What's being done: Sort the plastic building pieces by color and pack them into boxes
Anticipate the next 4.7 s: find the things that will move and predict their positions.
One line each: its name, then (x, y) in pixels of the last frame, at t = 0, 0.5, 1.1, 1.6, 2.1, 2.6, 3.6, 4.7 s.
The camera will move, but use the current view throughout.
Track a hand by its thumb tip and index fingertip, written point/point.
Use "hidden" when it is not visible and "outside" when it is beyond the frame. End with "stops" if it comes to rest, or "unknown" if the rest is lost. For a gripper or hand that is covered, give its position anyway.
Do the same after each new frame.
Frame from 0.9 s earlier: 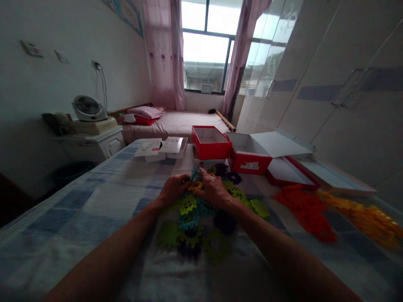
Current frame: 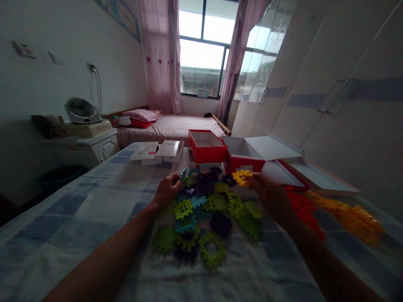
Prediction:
bunch of green gear pieces: (248, 218) (248, 218) (248, 218) (248, 218) (248, 218) (248, 218) (248, 218) (273, 207)

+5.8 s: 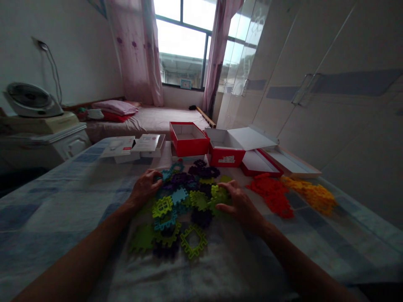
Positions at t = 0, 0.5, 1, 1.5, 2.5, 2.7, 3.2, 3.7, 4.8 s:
bunch of green gear pieces: (220, 195) (230, 179) (228, 177) (320, 215) (317, 225) (317, 225) (317, 225) (317, 225) hidden
green gear pieces: (225, 180) (225, 180) (225, 180) (225, 180) (205, 178) (202, 178) (218, 186) (223, 174) (293, 176)
right hand: (217, 206)/(217, 187) (228, 175)/(230, 171) (225, 175)/(229, 170) (316, 203)/(318, 200) (205, 180)/(211, 181) (207, 177)/(208, 179) (217, 188)/(214, 184) (223, 173)/(219, 173) (294, 176)/(290, 167)

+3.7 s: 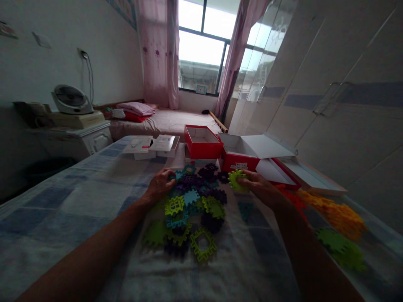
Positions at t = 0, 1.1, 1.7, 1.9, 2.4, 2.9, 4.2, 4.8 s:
green gear pieces: (237, 180) (316, 190) (338, 246) (338, 246) (338, 246) (338, 246) hidden hidden
right hand: (236, 179)/(231, 179) (315, 191)/(311, 180) (357, 249)/(351, 233) (368, 243)/(361, 233) (334, 217)/(345, 215) unknown

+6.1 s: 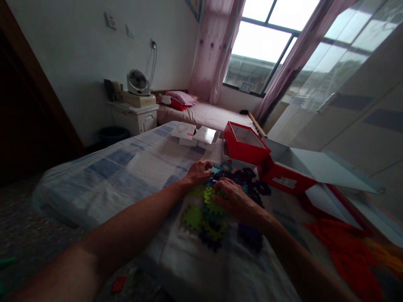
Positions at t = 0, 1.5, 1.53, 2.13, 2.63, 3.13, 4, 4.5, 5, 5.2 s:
green lattice gear piece: (210, 198) (224, 238) (227, 238) outside outside hidden hidden hidden hidden hidden
solid green square piece: (192, 218) (192, 218) (192, 218) (192, 218) (192, 218) (192, 218) (192, 220) (195, 188) (220, 184) (308, 217)
left hand: (210, 170)/(212, 169) (210, 171)/(212, 171) (210, 171)/(212, 171) (213, 172)/(211, 171) (214, 172)/(213, 172) (210, 171)/(212, 170) (204, 162)/(206, 159) (205, 161)/(206, 158) (208, 164)/(207, 161) (209, 165)/(207, 162)
right hand: (213, 197)/(215, 195) (235, 243)/(235, 238) (237, 244)/(237, 238) outside outside (360, 261)/(351, 254) (198, 216)/(194, 208) (197, 191)/(197, 185) (226, 194)/(222, 180) (315, 227)/(321, 198)

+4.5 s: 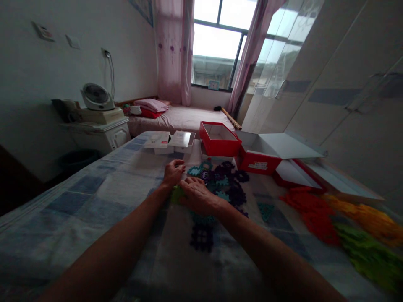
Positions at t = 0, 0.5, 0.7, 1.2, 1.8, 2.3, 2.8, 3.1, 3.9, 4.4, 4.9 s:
solid green square piece: (178, 195) (197, 186) (274, 193) (364, 238) hidden hidden hidden hidden hidden hidden hidden
green ring gear: hidden hidden hidden hidden hidden (199, 176) (223, 189) (337, 216) hidden hidden hidden
small purple gear piece: hidden hidden hidden hidden hidden (187, 163) (191, 166) (194, 167) stops
left hand: (184, 166)/(185, 162) (187, 168)/(187, 165) (188, 169)/(187, 166) (190, 170)/(188, 168) (204, 181)/(206, 175) (188, 163)/(190, 166) (193, 167)/(192, 167) (193, 170)/(192, 170) (196, 167)/(196, 172) (196, 168)/(196, 169) (196, 166)/(196, 166)
right hand: (180, 197)/(180, 192) (205, 193)/(198, 182) (280, 199)/(279, 174) (381, 228)/(374, 216) (291, 191)/(285, 184) (199, 179)/(201, 172) (223, 196)/(223, 182) (327, 217)/(328, 205) (277, 201)/(271, 192) (235, 190)/(234, 182) (247, 189)/(243, 191)

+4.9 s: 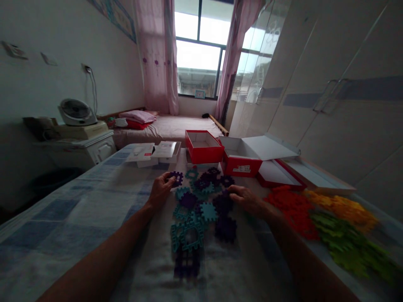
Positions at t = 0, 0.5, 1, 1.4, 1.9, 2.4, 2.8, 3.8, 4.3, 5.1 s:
small purple gear piece: (177, 179) (184, 179) (202, 187) (231, 178) hidden hidden hidden hidden hidden hidden
dark purple frame piece: (223, 202) (224, 203) (209, 195) (230, 182) hidden hidden hidden hidden hidden hidden
solid dark purple piece: (225, 229) (225, 229) (225, 229) (225, 229) (225, 229) (225, 229) (225, 229) (225, 229) (225, 229) (235, 234)
left hand: (178, 176)/(179, 176) (185, 179)/(185, 178) (197, 188)/(201, 189) (192, 190)/(195, 189) (194, 204)/(196, 195) (190, 196)/(196, 190) (189, 193)/(193, 188) (194, 196)/(195, 187) (190, 186)/(194, 185) (191, 193)/(191, 187)
right hand: (230, 194)/(227, 196) (223, 208)/(223, 200) (212, 196)/(209, 191) (233, 176)/(232, 169) (212, 185)/(210, 175) (211, 182)/(211, 186) (216, 183)/(212, 176) (215, 190)/(213, 181) (220, 178)/(218, 172) (233, 246)/(233, 224)

